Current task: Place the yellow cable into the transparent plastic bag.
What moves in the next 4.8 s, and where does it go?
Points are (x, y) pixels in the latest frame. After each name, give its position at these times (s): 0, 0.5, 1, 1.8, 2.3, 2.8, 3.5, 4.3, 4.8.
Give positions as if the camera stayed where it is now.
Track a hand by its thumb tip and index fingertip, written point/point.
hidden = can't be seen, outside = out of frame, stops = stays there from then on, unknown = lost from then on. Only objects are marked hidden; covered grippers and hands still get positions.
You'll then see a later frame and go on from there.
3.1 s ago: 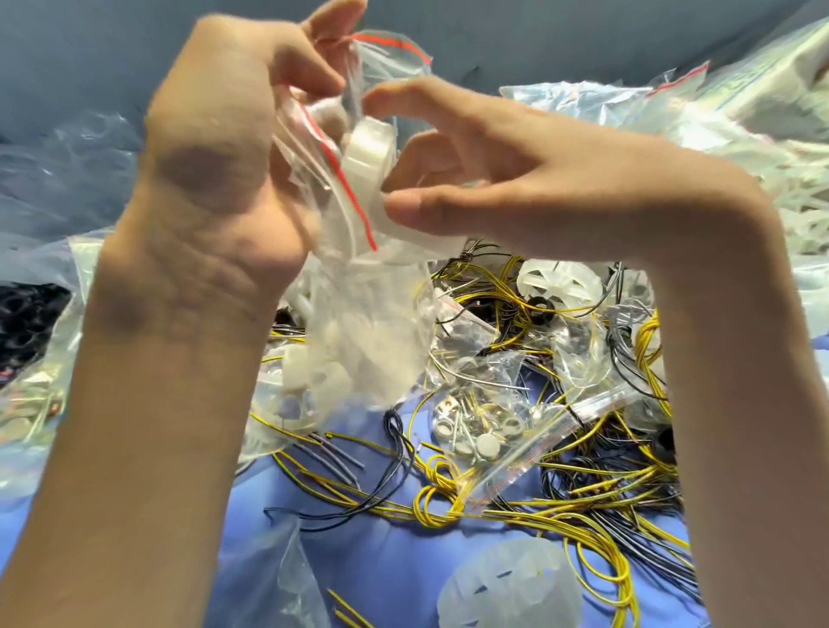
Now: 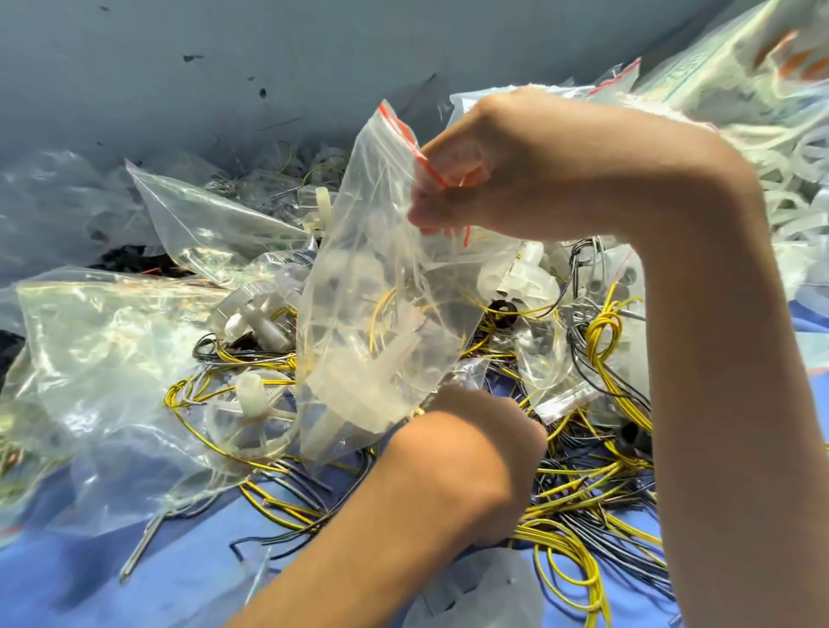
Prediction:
transparent zip bag with red seal: (382, 291) (374, 293) (378, 279) (371, 270) (375, 293) (374, 287) (356, 315) (350, 309) (347, 309)
white plastic wheel: (360, 386) (355, 387) hidden hidden (350, 385) (341, 368) (340, 385) stops
knotted yellow cable: hidden hidden (583, 496) (577, 541) (596, 502) (616, 461) (410, 157) (377, 145) (359, 154)
right hand: (402, 206)/(428, 226) (397, 207)/(419, 227) (399, 205)/(417, 225) (394, 213)/(410, 233) (393, 210)/(406, 227) (391, 213)/(414, 225) (387, 196)/(393, 158) (404, 157)/(380, 138) (380, 205)/(375, 173)

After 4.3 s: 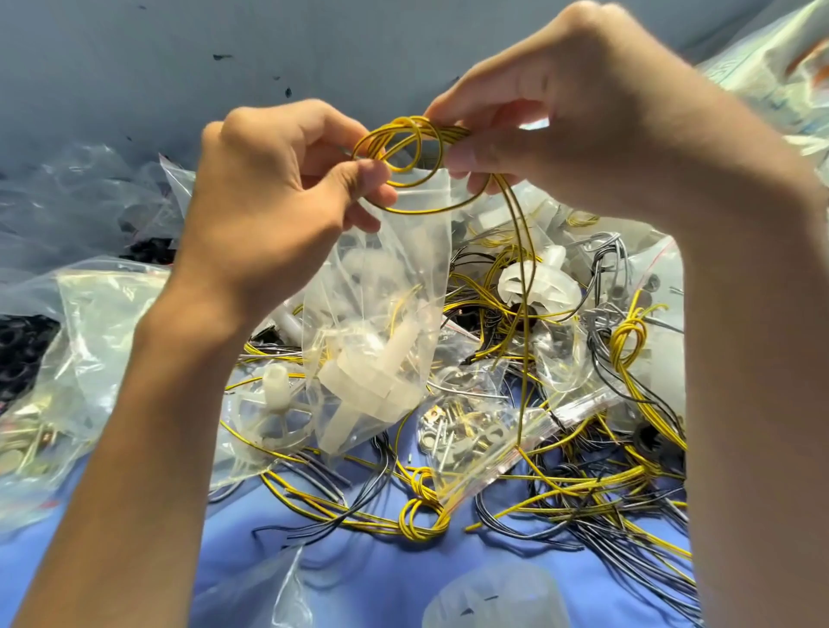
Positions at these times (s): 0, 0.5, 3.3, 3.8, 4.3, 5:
knotted yellow cable: (417, 145) (401, 154) hidden hidden hidden hidden
left hand: (375, 162)/(381, 153) (358, 145)/(359, 153) unknown
right hand: (440, 158)/(416, 139) (416, 204)/(410, 172) unknown

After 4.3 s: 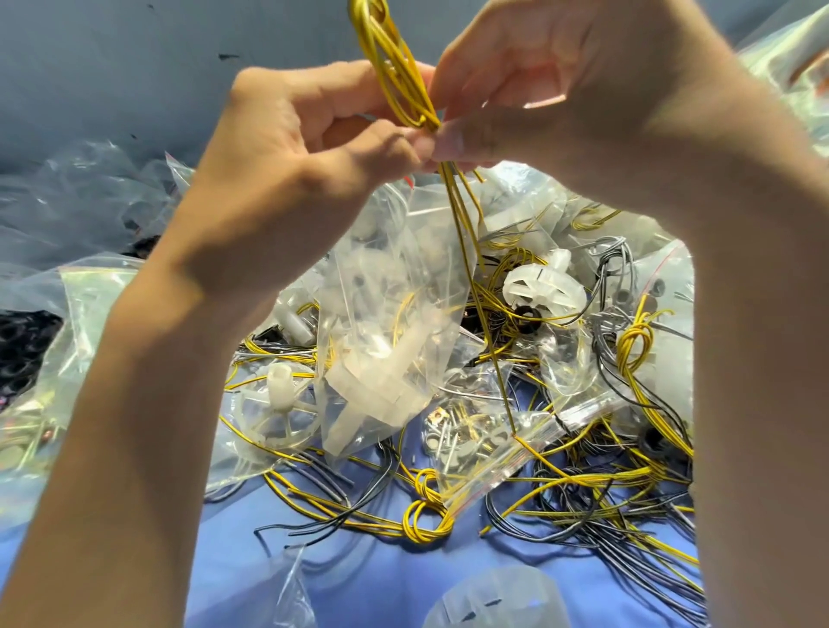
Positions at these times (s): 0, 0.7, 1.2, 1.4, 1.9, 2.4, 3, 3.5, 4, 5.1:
knotted yellow cable: hidden hidden hidden hidden hidden hidden hidden (436, 87) (467, 44) hidden

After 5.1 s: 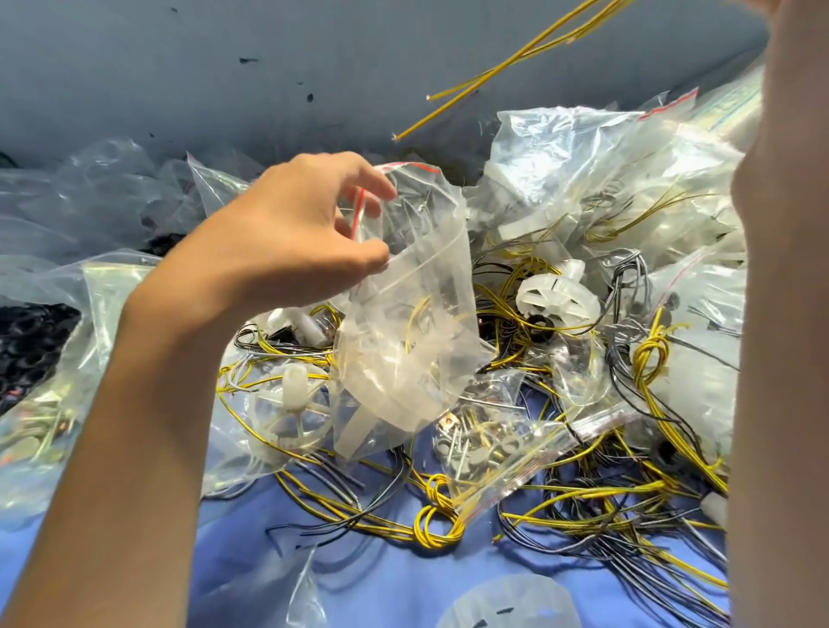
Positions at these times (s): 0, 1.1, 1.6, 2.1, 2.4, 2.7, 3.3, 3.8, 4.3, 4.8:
knotted yellow cable: hidden hidden hidden hidden (497, 111) (495, 98) (449, 188) (463, 256) (464, 212) (442, 299)

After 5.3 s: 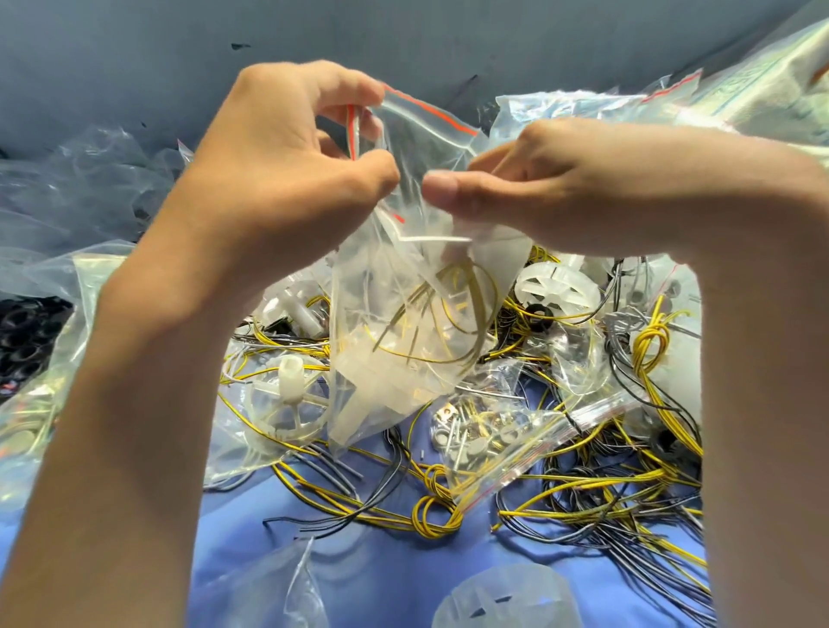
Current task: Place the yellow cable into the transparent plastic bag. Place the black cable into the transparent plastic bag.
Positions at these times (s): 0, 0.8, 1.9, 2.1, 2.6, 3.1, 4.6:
transparent zip bag with red seal: (412, 272) (404, 232) (417, 325) (451, 314) stops
knotted yellow cable: (447, 304) (450, 250) (457, 306) stops
knotted black cable: (587, 524) (587, 524) (587, 524) (587, 524) (587, 524) (585, 525) (529, 128)
left hand: (385, 159)/(410, 80) (354, 24)/(370, 53) (370, 219)/(373, 232) (416, 269)/(399, 264) (510, 362)/(520, 333) (583, 461)/(571, 446) (479, 93)/(464, 100)
right hand: (414, 173)/(445, 270) (467, 61)/(487, 153) (539, 188)/(490, 219) (505, 174)/(488, 200) (492, 213)/(486, 235) (514, 199)/(499, 222) (457, 169)/(454, 158)

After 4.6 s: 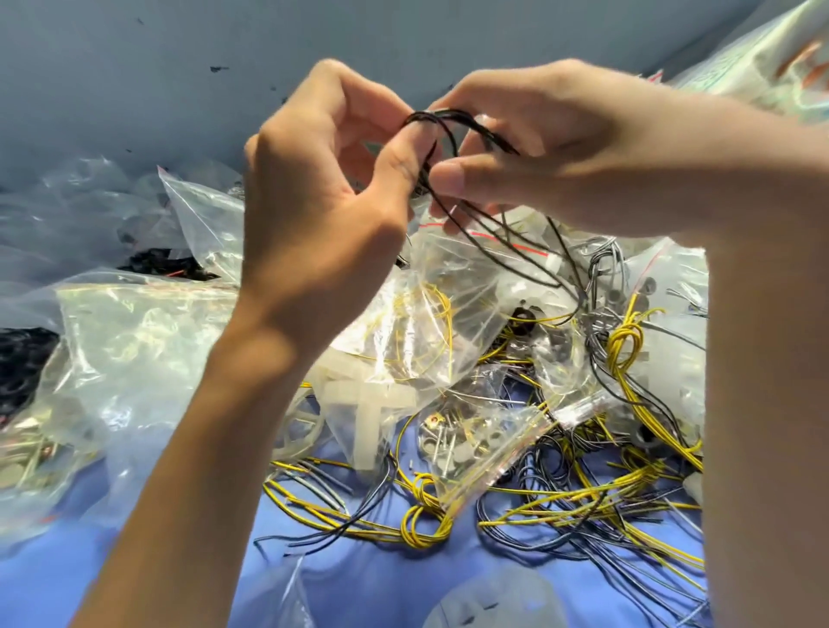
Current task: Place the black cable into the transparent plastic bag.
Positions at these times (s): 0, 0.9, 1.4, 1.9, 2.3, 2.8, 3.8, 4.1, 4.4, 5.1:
transparent zip bag with red seal: (421, 324) (448, 295) (441, 309) (456, 406) (470, 428) (454, 403) (379, 353) stops
white plastic wheel: (369, 398) (372, 406) (374, 421) (333, 427) (311, 417) (305, 409) (322, 431) stops
knotted yellow cable: (437, 313) (447, 321) (444, 307) (476, 393) (497, 379) (487, 389) (417, 344) stops
knotted black cable: (466, 149) (420, 92) (417, 155) (407, 168) (405, 175) (410, 180) (428, 232) (431, 240) (432, 242) (440, 262)
left hand: (430, 113)/(413, 121) (458, 361)/(446, 319) (458, 362)/(464, 352) (479, 324)/(411, 362) (553, 397)/(454, 392) (503, 308)/(468, 336) (395, 217)/(375, 261) (390, 215)/(377, 258) stops
right hand: (414, 187)/(416, 174) (472, 106)/(478, 141) (463, 132)/(466, 173) (441, 143)/(445, 183) (441, 149)/(448, 190) (446, 156)/(454, 196) (443, 208)/(467, 243) (444, 215)/(431, 229) (438, 221)/(424, 226) (427, 224)/(411, 229)

